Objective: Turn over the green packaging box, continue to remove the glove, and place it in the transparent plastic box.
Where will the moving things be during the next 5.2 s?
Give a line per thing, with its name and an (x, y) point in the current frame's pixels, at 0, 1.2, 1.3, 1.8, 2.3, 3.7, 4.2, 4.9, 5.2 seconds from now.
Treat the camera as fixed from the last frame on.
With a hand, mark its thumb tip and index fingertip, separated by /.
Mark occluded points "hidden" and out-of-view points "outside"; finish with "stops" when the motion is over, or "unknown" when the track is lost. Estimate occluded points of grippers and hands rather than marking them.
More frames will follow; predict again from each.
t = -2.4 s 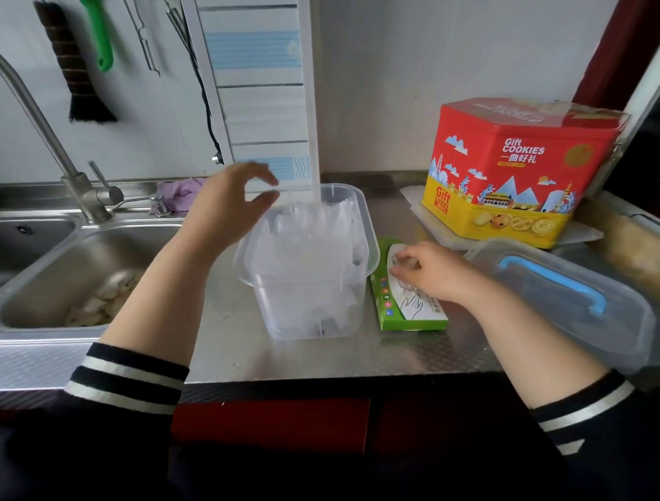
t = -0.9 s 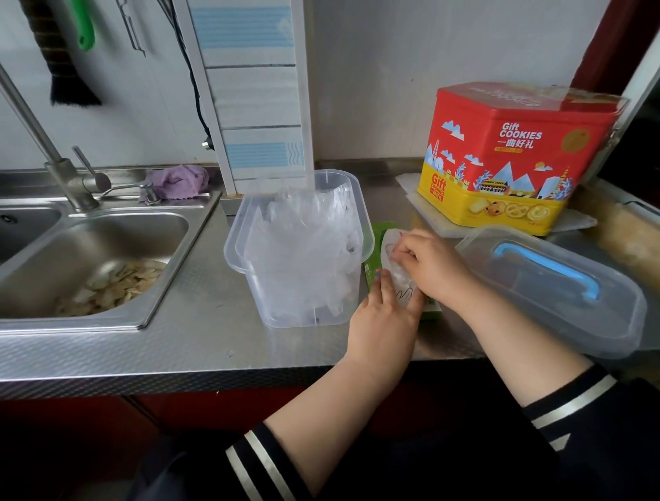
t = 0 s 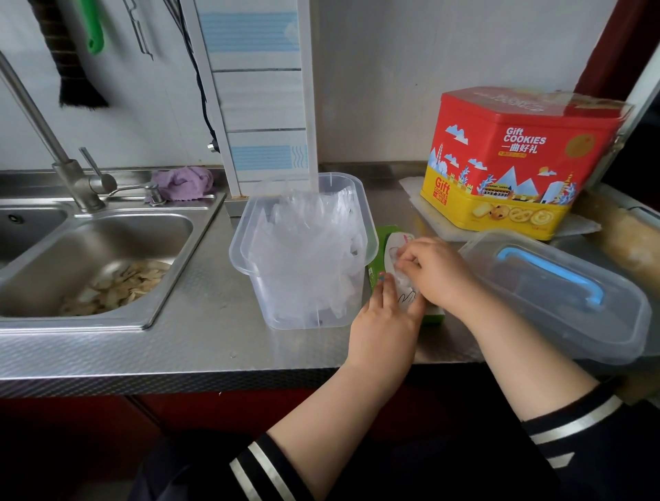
clear plastic glove: hidden (469, 170) (483, 164) (425, 185) (332, 156) (320, 235) stops
left hand: (399, 345)/(411, 306) (400, 344)/(410, 306) (412, 332)/(415, 293) (397, 132)/(367, 141) (299, 127)/(299, 138) (408, 240)/(408, 232) (406, 360)/(392, 318) (416, 302)/(422, 267) (412, 300)/(418, 273)
right hand: (398, 258)/(399, 266) (466, 140)/(455, 147) (478, 119)/(467, 120) (394, 138)/(399, 146) (367, 120)/(387, 77) (405, 259)/(403, 253) (397, 250)/(401, 262) (387, 260)/(403, 254) (398, 250)/(426, 264)

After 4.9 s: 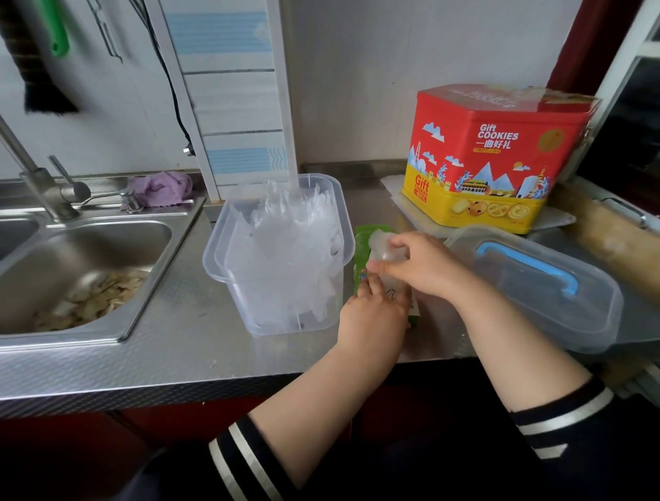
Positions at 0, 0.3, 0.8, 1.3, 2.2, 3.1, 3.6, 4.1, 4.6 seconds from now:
green and white glove box: (386, 275) (386, 275) (386, 275) (386, 275) (386, 275) (386, 275) (386, 275) (403, 259) (403, 264)
clear plastic glove: (386, 251) (383, 246) (398, 236) (402, 232) (420, 155) (285, 218) (285, 227) stops
clear plastic glove: hidden hidden hidden hidden hidden (398, 244) (398, 244) (404, 222) (413, 207)
left hand: (397, 301)/(402, 265) (392, 299)/(398, 271) (396, 306)/(402, 274) (394, 353)/(394, 315) (413, 164)/(367, 127) (249, 180)/(261, 181) (318, 176)/(309, 174) (416, 308)/(411, 273) (420, 313)/(416, 275)
right hand: (366, 260)/(383, 253) (377, 249)/(405, 263) (415, 201)/(419, 225) (426, 191)/(424, 183) (458, 61)/(470, 81) (356, 162)/(369, 139) (381, 190)/(407, 190) (399, 190)/(404, 201) (419, 158)/(420, 164)

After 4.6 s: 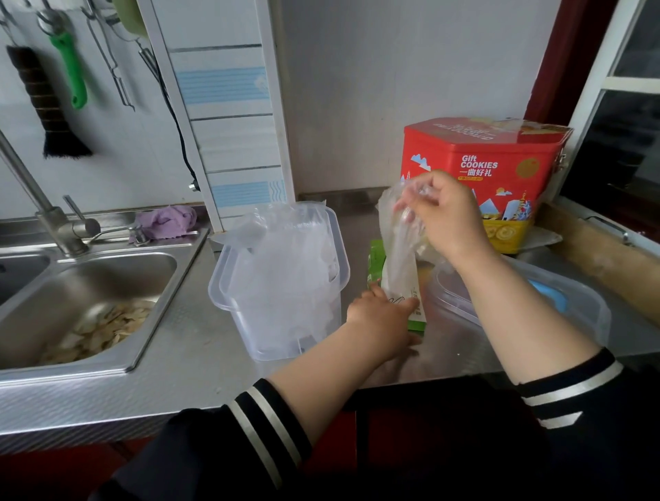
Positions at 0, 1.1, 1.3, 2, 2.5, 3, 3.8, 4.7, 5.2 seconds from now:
clear plastic glove: (400, 236) (310, 225) (294, 229) (280, 240) (292, 256) stops
left hand: (416, 334)/(411, 297) (301, 169)/(300, 169) (282, 171)/(281, 188) (270, 207)/(263, 176) (305, 238)/(308, 214) (429, 301)/(411, 253) (427, 319)/(388, 279) stops
right hand: (405, 190)/(406, 196) (353, 165)/(364, 144) (341, 169)/(350, 150) (298, 188)/(304, 170) (347, 192)/(352, 191) (412, 269)/(407, 265) (399, 249)/(400, 268) (403, 274)/(404, 284) (399, 274)/(399, 278)

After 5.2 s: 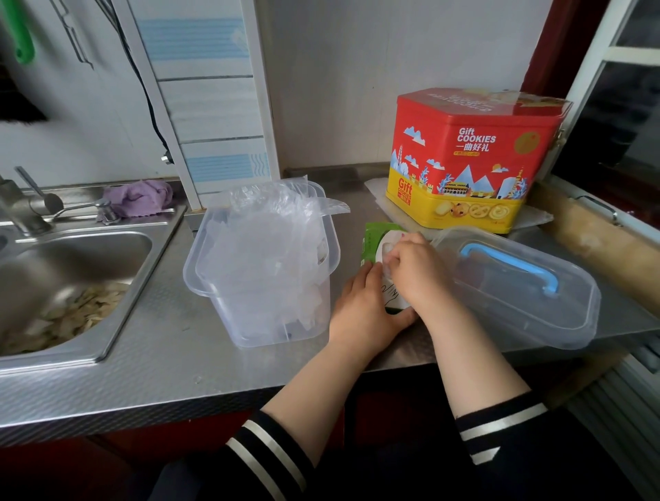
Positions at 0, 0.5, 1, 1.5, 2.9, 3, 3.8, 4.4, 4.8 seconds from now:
green and white glove box: (387, 267) (393, 269) (396, 277) (389, 284) stops
clear plastic glove: hidden (396, 261) (417, 194) (436, 208) (312, 206) (306, 202) (380, 201) (263, 202) (264, 226)
left hand: (416, 305)/(378, 260) (420, 314)/(380, 262) (420, 316)/(382, 264) (364, 170)/(431, 193) (280, 145)/(280, 154) (263, 132)/(266, 139) (251, 175)/(233, 154) (218, 155)/(205, 130) (228, 205)/(225, 174)
right hand: (390, 254)/(389, 259) (405, 239)/(401, 244) (470, 162)/(463, 170) (492, 167)/(485, 168) (360, 163)/(351, 168) (363, 162)/(351, 163) (401, 169)/(386, 166) (286, 148)/(297, 150) (287, 190)/(302, 168)

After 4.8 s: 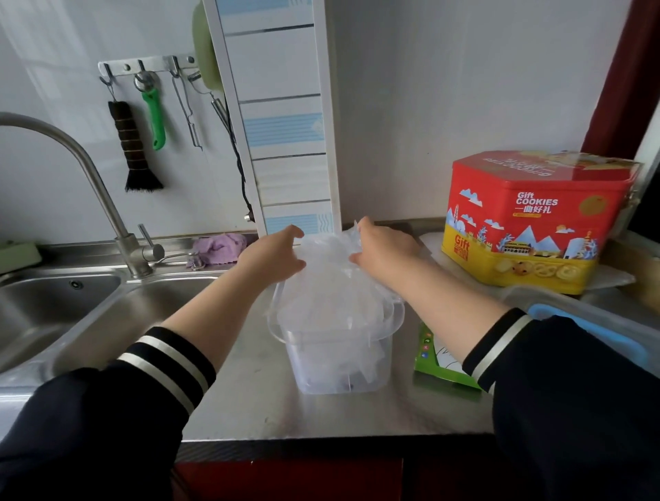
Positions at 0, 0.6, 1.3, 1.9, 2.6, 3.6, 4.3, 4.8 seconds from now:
green and white glove box: (443, 351) (443, 351) (443, 351) (443, 351) (458, 357) stops
clear plastic glove: (332, 281) (344, 296) (344, 321) (357, 327) stops
clear plastic glove: hidden hidden hidden hidden hidden (462, 342) (488, 316) (535, 305)
left hand: (301, 261)/(299, 234) (364, 315)/(371, 262) (350, 329)/(367, 293) (479, 307)/(471, 257) (497, 393)/(436, 316) (498, 396)/(441, 327) (495, 397)/(444, 331) (471, 306)/(482, 298)
right hand: (353, 249)/(367, 230) (425, 254)/(436, 230) (440, 295)/(447, 286) (450, 323)/(455, 335) (442, 341)/(440, 338) (455, 324)/(460, 333) (510, 257)/(498, 264) (562, 233)/(523, 223)

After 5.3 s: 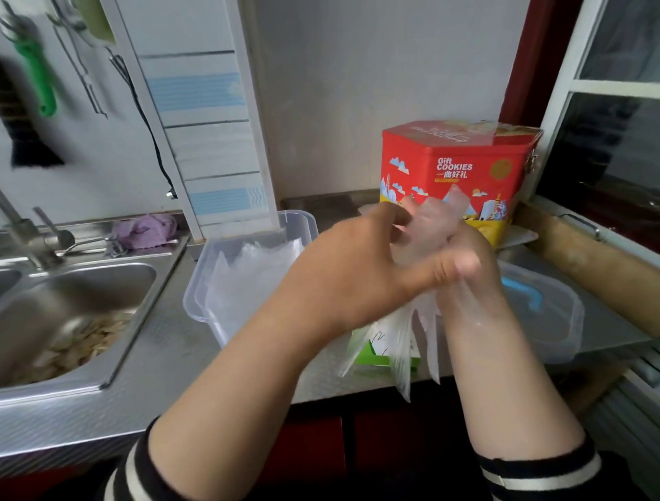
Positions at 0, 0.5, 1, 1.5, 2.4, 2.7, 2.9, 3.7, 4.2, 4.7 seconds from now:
green and white glove box: (385, 343) (385, 343) (385, 343) (385, 343) (385, 343) (385, 343) (385, 343) (380, 315) stops
clear plastic glove: (423, 269) (320, 225) (271, 262) (271, 262) (277, 279) (266, 281) stops
clear plastic glove: hidden hidden hidden hidden hidden hidden hidden (386, 287) (387, 288) (425, 231)
left hand: (474, 255)/(418, 231) (294, 171)/(275, 149) (246, 218)/(225, 204) (286, 225)/(277, 196) (299, 270)/(280, 253) (377, 226)/(370, 220) (391, 305)/(399, 265) (408, 336)/(372, 292) (410, 337)/(371, 296) (423, 336)/(386, 272)
right hand: (408, 214)/(396, 208) (363, 221)/(380, 194) (394, 228)/(401, 217) (376, 257)/(379, 255) (378, 284)/(377, 285) (382, 287)/(378, 292) (389, 287)/(388, 282) (389, 260)/(386, 266) (381, 271)/(380, 277) (431, 161)/(433, 164)

